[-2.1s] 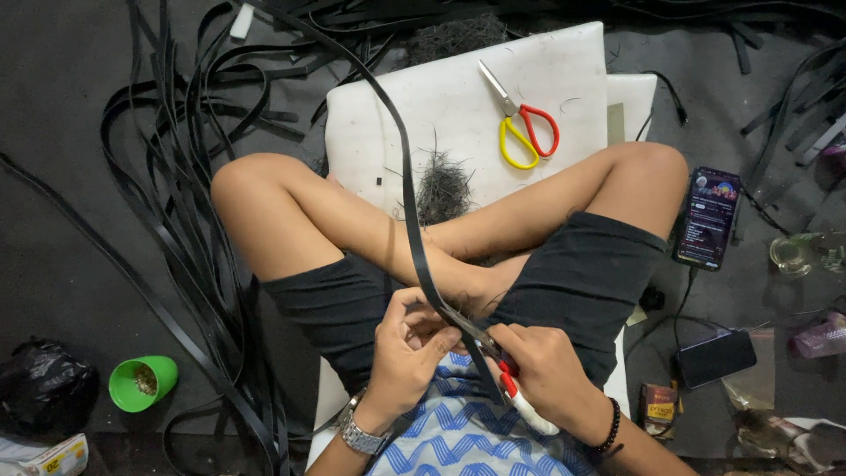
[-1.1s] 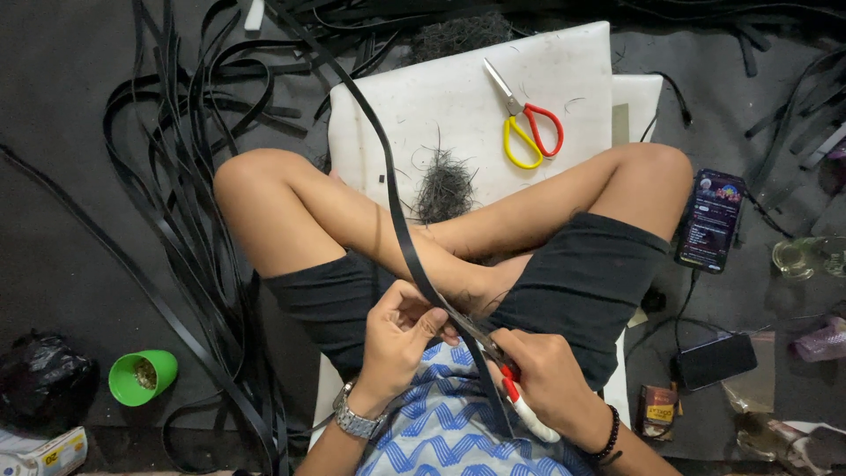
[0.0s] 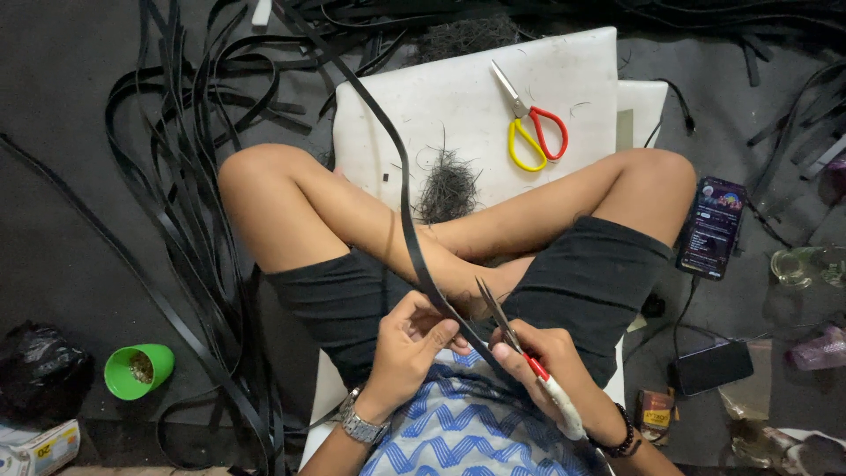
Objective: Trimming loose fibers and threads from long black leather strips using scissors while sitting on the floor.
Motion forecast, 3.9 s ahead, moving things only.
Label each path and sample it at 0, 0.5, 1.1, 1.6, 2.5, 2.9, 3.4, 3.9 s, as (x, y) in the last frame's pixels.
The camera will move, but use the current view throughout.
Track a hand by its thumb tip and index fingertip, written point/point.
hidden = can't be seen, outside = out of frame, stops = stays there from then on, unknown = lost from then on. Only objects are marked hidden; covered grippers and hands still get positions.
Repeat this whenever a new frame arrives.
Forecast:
scissors with red and white handles: (531, 362) (521, 379) (505, 361) (505, 360) (537, 369) (512, 369) (508, 366) (504, 360)
long black leather strip: (407, 218) (421, 219) (398, 229) (401, 234) (398, 240) (400, 244) (397, 247) (410, 250)
left hand: (455, 328)/(448, 319) (436, 294)/(439, 288) (440, 305)/(440, 292) (445, 314)/(446, 301) (418, 288)/(422, 278) (441, 310)/(435, 291) (440, 316)/(432, 294) (454, 326)/(443, 298)
right hand: (494, 351)/(495, 358) (494, 377)/(497, 380) (492, 357)/(490, 344) (487, 351)/(500, 349) (495, 364)/(500, 371) (492, 362)/(500, 356) (493, 357)/(503, 355) (485, 351)/(498, 344)

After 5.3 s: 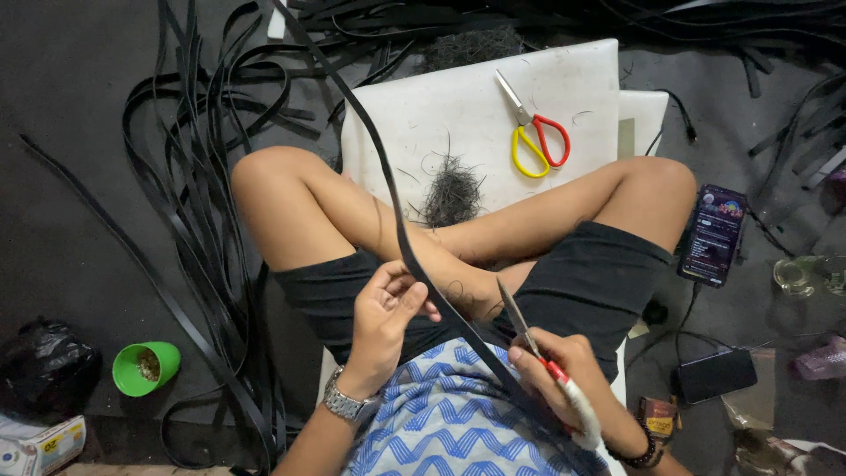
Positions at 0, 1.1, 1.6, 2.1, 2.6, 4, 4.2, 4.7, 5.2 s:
scissors with red and white handles: (549, 366) (510, 364) (536, 359) (541, 373) (515, 370) (542, 372) (518, 379) (514, 372) (513, 370)
long black leather strip: (406, 249) (425, 258) (426, 261) (401, 260) (417, 268) (400, 267) (410, 271) (415, 274) (421, 276)
left hand: (423, 291)/(423, 272) (463, 330)/(457, 311) (464, 330)/(458, 312) (429, 300)/(426, 281) (455, 325)/(448, 308) (422, 298)/(419, 284) (442, 311)/(435, 298) (453, 324)/(445, 311) (465, 334)/(458, 321)
right hand: (511, 360)/(520, 374) (492, 357)/(505, 354) (501, 349)/(509, 362) (517, 367)/(518, 364) (497, 360)/(512, 358) (513, 364)/(519, 364) (503, 372)/(501, 356) (496, 362)/(509, 362) (498, 363)/(507, 363)

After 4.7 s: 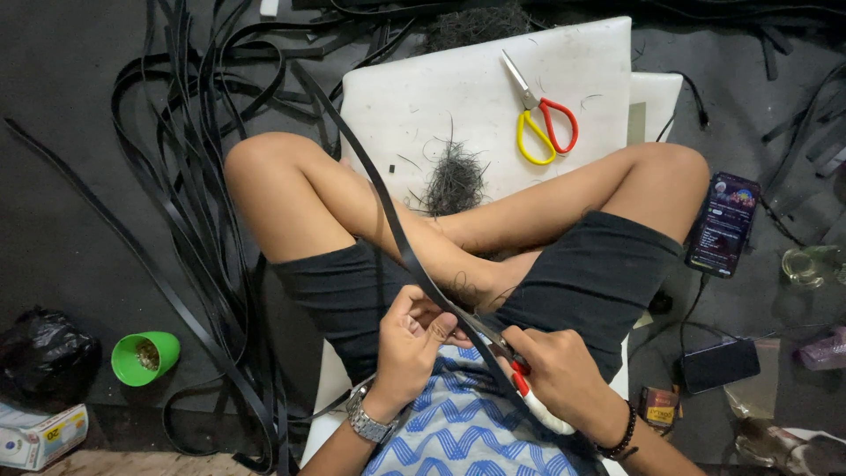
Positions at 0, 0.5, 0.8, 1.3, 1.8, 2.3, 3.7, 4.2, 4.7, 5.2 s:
scissors with red and white handles: (516, 366) (514, 364) (528, 373) (513, 365) (512, 366) (534, 361) (510, 362) (537, 370) (512, 363) (513, 363)
long black leather strip: (415, 267) (421, 269) (430, 271) (418, 270) (419, 273) (421, 274) (419, 278) (412, 272) (426, 276) (430, 276)
left hand: (453, 318)/(445, 305) (466, 329)/(459, 315) (453, 317)/(452, 297) (444, 306)/(439, 294) (450, 316)/(445, 304) (457, 325)/(454, 310) (459, 325)/(454, 312) (420, 290)/(419, 280) (451, 312)/(447, 303) (463, 325)/(458, 316)
right hand: (497, 356)/(510, 356) (499, 357)/(508, 357) (499, 368)/(505, 374) (492, 361)/(500, 343) (491, 355)/(504, 352) (498, 351)/(501, 357) (493, 354)/(505, 355) (498, 361)/(505, 373) (494, 353)/(507, 349) (493, 352)/(508, 352)

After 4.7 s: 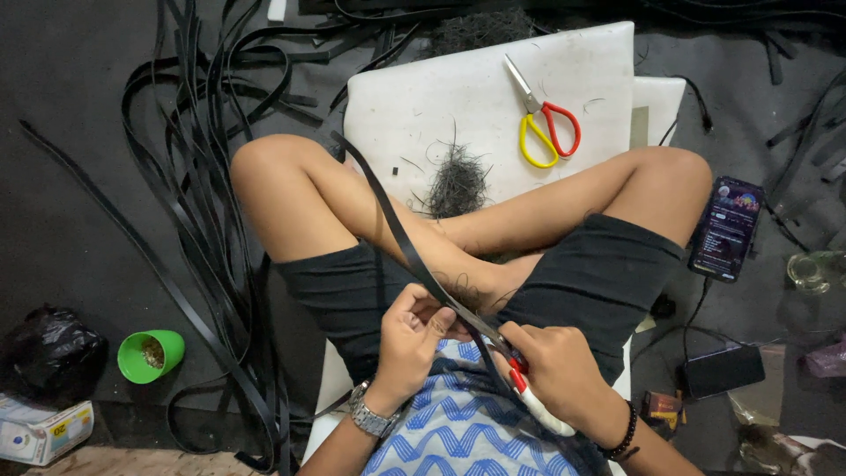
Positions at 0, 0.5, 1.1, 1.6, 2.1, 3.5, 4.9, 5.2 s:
scissors with red and white handles: (513, 365) (513, 365) (527, 375) (516, 369) (511, 368) (515, 373) (504, 359) (504, 359)
left hand: (451, 314)/(447, 305) (463, 326)/(459, 318) (448, 313)/(453, 304) (441, 307)/(437, 299) (447, 316)/(443, 308) (428, 300)/(422, 283) (456, 324)/(446, 299) (459, 326)/(450, 299)
right hand: (494, 355)/(507, 351) (493, 354)/(508, 354) (497, 369)/(500, 372) (495, 362)/(500, 345) (495, 360)/(509, 357) (491, 366)/(499, 352) stops

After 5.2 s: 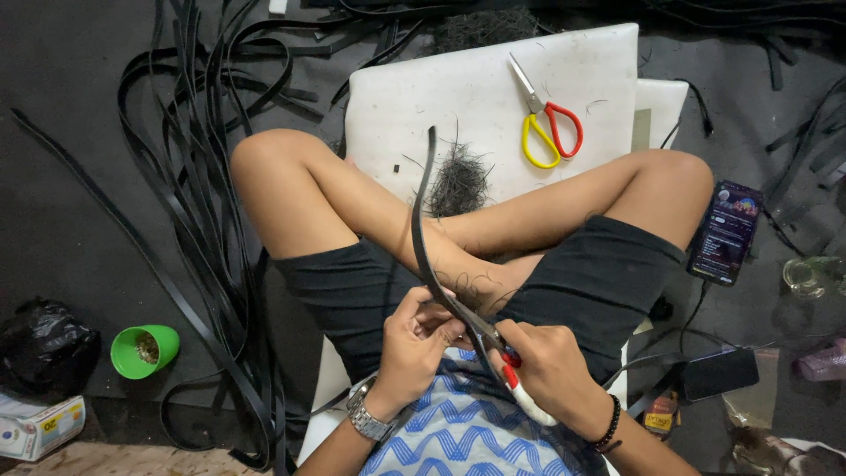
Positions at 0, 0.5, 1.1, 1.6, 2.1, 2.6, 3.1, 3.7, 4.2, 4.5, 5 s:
scissors with red and white handles: (506, 360) (524, 373) (505, 362) (507, 361) (520, 367) (520, 364) (511, 363) (508, 360) (516, 368) (529, 358) (499, 358)
long black leather strip: (432, 284) (419, 289) (420, 286) (433, 289) (438, 291) (433, 299) (432, 298) (443, 302) (447, 304) (429, 304) (453, 321)
left hand: (463, 326)/(454, 299) (408, 285)/(410, 272) (443, 309)/(439, 304) (457, 321)/(453, 315) (460, 325)/(453, 320) (423, 296)/(418, 287) (445, 312)/(442, 302) (459, 327)/(453, 321) (455, 325)/(448, 321) (391, 276)/(390, 269) (427, 304)/(422, 301)
right hand: (494, 354)/(499, 347) (490, 355)/(492, 362) (492, 353)/(496, 334) (492, 352)/(501, 339) (489, 357)/(491, 359) (496, 359)/(504, 336) (496, 354)/(505, 342) (495, 354)/(500, 335) (484, 357)/(489, 362) (496, 353)/(504, 365) (482, 350)/(492, 337)

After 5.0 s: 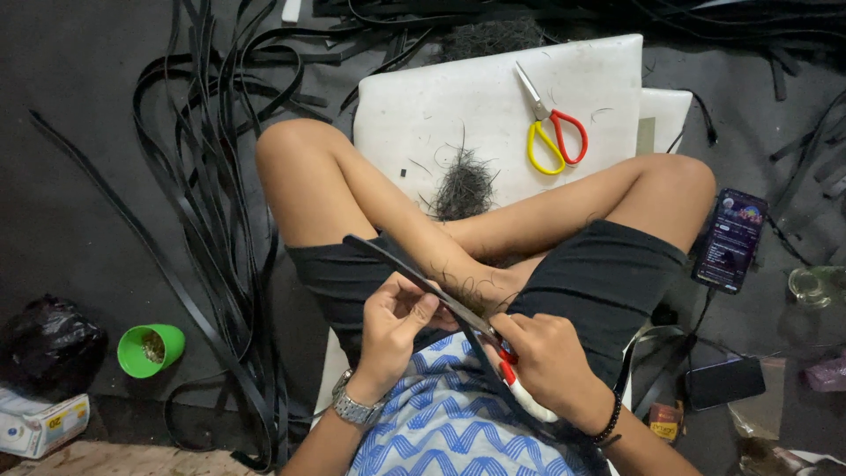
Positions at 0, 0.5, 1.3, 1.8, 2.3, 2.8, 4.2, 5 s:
scissors with red and white handles: (504, 354) (504, 358) (523, 358) (505, 358) (507, 357) (505, 352) (516, 343) (610, 353)
long black leather strip: (459, 317) (467, 334) (461, 329) (476, 346) (481, 354) (484, 359) (485, 370) (412, 284)
left hand: (433, 300)/(428, 297) (452, 321)/(449, 317) (410, 284)/(414, 281) (441, 307)/(443, 298) (453, 320)/(455, 312) (465, 335)/(465, 331) (468, 337)/(469, 333) (234, 216)/(219, 193)
right hand: (487, 346)/(497, 334) (491, 349)/(500, 342) (500, 352)/(501, 339) (492, 349)/(502, 340) (493, 348)/(503, 340) (493, 347)/(500, 330) (498, 338)/(509, 329) (590, 355)/(596, 322)

